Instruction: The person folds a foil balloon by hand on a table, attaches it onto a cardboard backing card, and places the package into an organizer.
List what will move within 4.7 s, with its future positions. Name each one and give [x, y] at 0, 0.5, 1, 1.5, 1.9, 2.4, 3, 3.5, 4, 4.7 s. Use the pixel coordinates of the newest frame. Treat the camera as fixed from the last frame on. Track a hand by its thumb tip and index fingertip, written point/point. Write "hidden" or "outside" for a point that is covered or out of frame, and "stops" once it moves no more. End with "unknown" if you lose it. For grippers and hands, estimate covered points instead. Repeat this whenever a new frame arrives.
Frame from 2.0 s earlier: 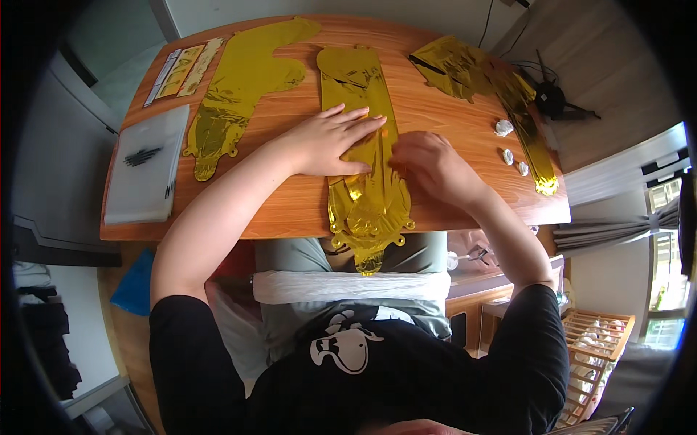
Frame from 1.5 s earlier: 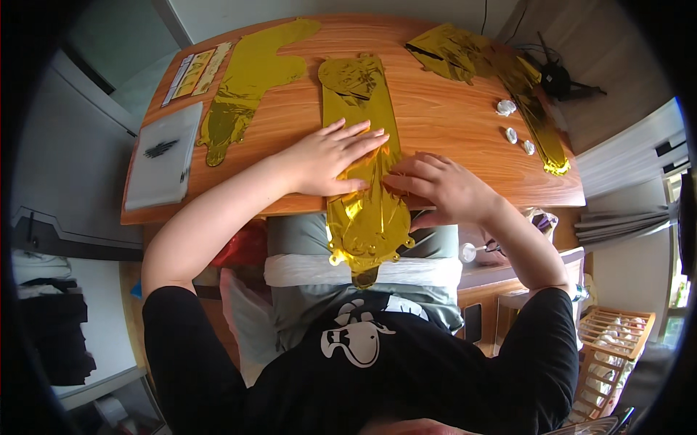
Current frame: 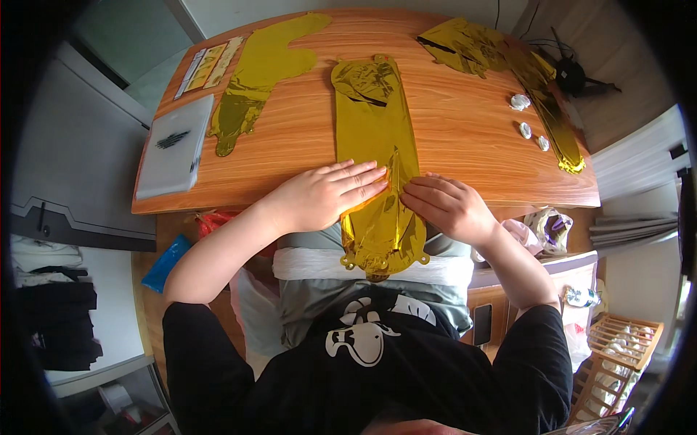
gold foil balloon: [377, 163] [377, 162] [380, 132] [379, 127] [376, 132] [374, 123] [374, 122] [374, 123] [377, 133] [376, 141]
left hand: [350, 199]/[381, 180] [346, 203]/[381, 185] [360, 157]/[363, 148] [350, 179]/[332, 114] [341, 183]/[330, 111] [358, 204]/[360, 179] [364, 215]/[363, 183] [368, 213]/[371, 185] [345, 210]/[347, 198] [344, 219]/[344, 208]
right hand: [426, 210]/[407, 194] [411, 218]/[391, 202] [399, 164]/[389, 148] [399, 165]/[389, 147] [393, 169]/[384, 149] [396, 160]/[394, 135] [420, 179]/[426, 129] [427, 189]/[417, 170] [430, 213]/[421, 203] [429, 218]/[427, 211]

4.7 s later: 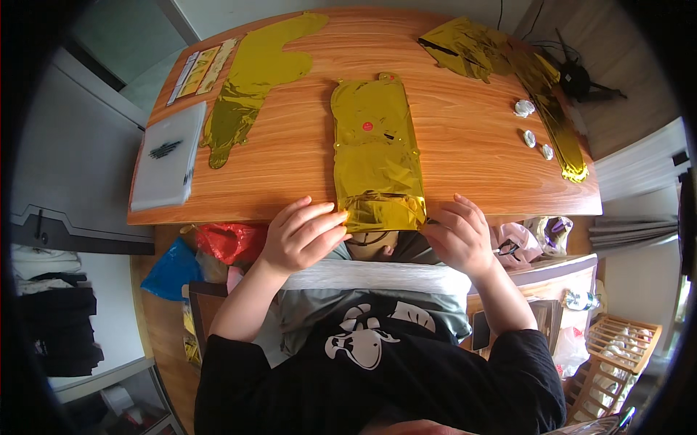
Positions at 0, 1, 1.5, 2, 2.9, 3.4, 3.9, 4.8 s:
gold foil balloon: [376, 152] [376, 171] [378, 176] [379, 177] [380, 148] [376, 135] stops
left hand: [342, 233]/[342, 224] [340, 222]/[363, 182] [343, 215]/[364, 183] [344, 209]/[366, 184] [345, 206]/[362, 172] [348, 167]/[317, 112] [343, 184]/[325, 111] [385, 163]/[398, 123]
right hand: [430, 231]/[428, 226] [427, 207]/[403, 176] [425, 212]/[403, 180] [425, 208]/[399, 182] [420, 183]/[419, 162] [406, 151]/[421, 123] [403, 148]/[425, 108] [405, 147]/[422, 113]

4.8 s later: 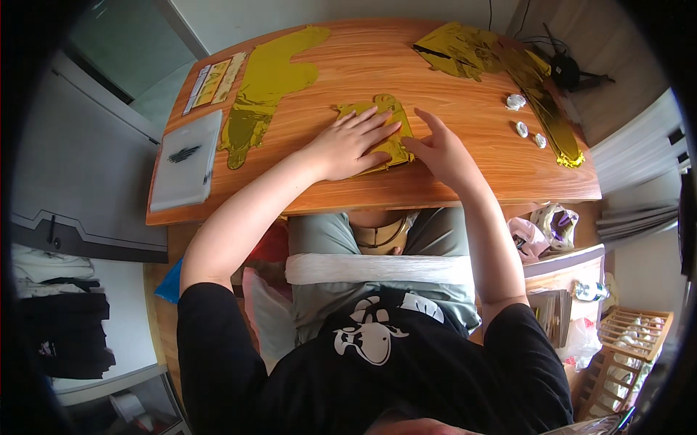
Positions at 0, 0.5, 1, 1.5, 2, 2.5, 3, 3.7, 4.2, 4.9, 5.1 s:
left hand: [388, 160]/[398, 123] [389, 171]/[399, 125] [388, 174]/[398, 125] [387, 160]/[383, 118] [356, 179]/[359, 122] [357, 163]/[350, 123] [327, 195]/[337, 177] [325, 201]/[341, 178] [331, 215]/[346, 181] [389, 156]/[378, 116] [389, 157]/[377, 118]
right hand: [405, 143]/[420, 112] [416, 159]/[420, 125] [420, 158]/[418, 116] [400, 178]/[386, 112] [397, 176]/[385, 112] [356, 155]/[352, 106] [356, 155]/[351, 117] [356, 156]/[350, 118] unknown

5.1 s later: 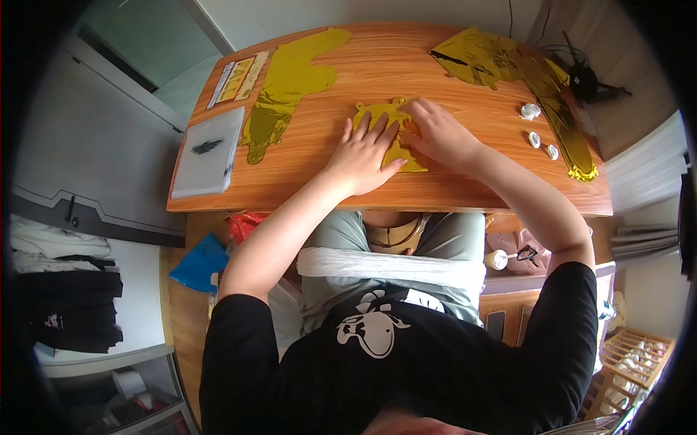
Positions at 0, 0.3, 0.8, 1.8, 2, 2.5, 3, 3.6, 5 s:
gold foil balloon: [390, 136] [393, 134] [394, 136] [395, 174] [395, 172] [398, 177] stops
left hand: [402, 161]/[392, 122] [405, 162]/[394, 121] [409, 168]/[395, 119] [369, 132]/[369, 110] [381, 132]/[377, 109] [407, 151]/[416, 126] [409, 153]/[416, 126] stops
right hand: [405, 139]/[401, 104] [420, 167]/[412, 115] [427, 176]/[414, 113] [426, 168]/[431, 145] [434, 157]/[439, 141] [440, 149]/[426, 137] [430, 149]/[422, 139] [431, 154]/[418, 146] [434, 168]/[424, 157]

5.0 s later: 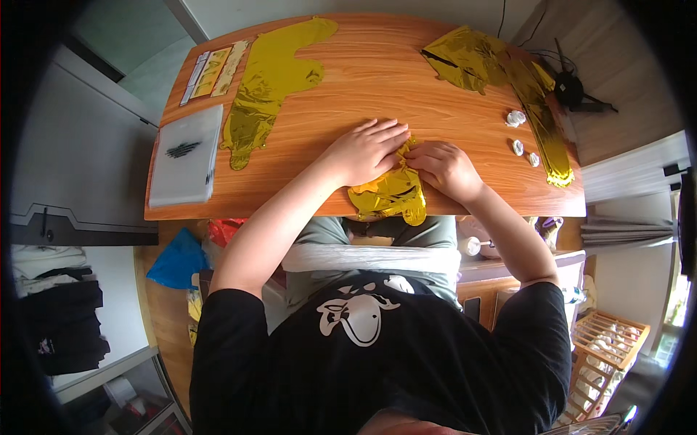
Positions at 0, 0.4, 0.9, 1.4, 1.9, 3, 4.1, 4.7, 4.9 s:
left hand: [398, 159]/[406, 132] [387, 126]/[402, 115] [397, 150]/[406, 126] [399, 151]/[404, 128] [399, 152]/[405, 128] [401, 152]/[413, 135] [392, 166]/[414, 143] [388, 193]/[415, 142] [382, 202]/[416, 142]
right hand: [420, 172]/[412, 162] [418, 171]/[410, 162] [420, 164]/[411, 148] [422, 149]/[411, 138] [422, 153]/[414, 143] [422, 171]/[414, 163] [418, 176]/[411, 163] [421, 195]/[413, 178] [423, 196]/[413, 181]

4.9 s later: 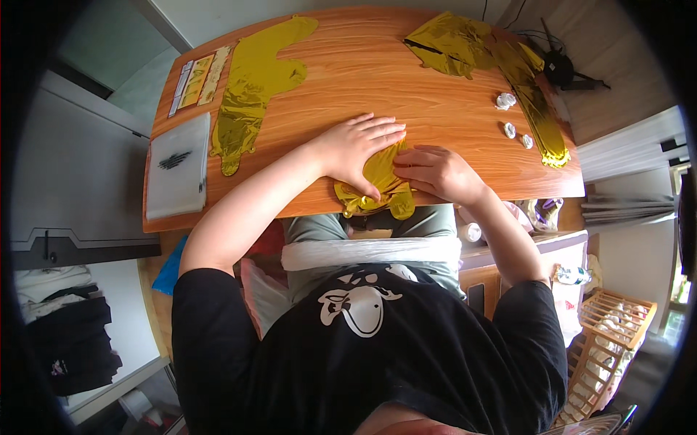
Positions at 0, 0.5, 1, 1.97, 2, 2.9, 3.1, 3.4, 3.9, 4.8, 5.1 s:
left hand: [374, 196]/[404, 132] [369, 200]/[404, 132] [374, 151]/[397, 127] [372, 176]/[393, 148] stops
right hand: [415, 186]/[403, 173] [404, 179]/[403, 170] [382, 160]/[382, 141] [396, 202]/[399, 187] [395, 208]/[400, 193] [404, 217]/[392, 202] [403, 220]/[392, 208] [399, 216]/[390, 199] [390, 196]/[391, 190] [384, 165]/[387, 162] [381, 161]/[385, 157]

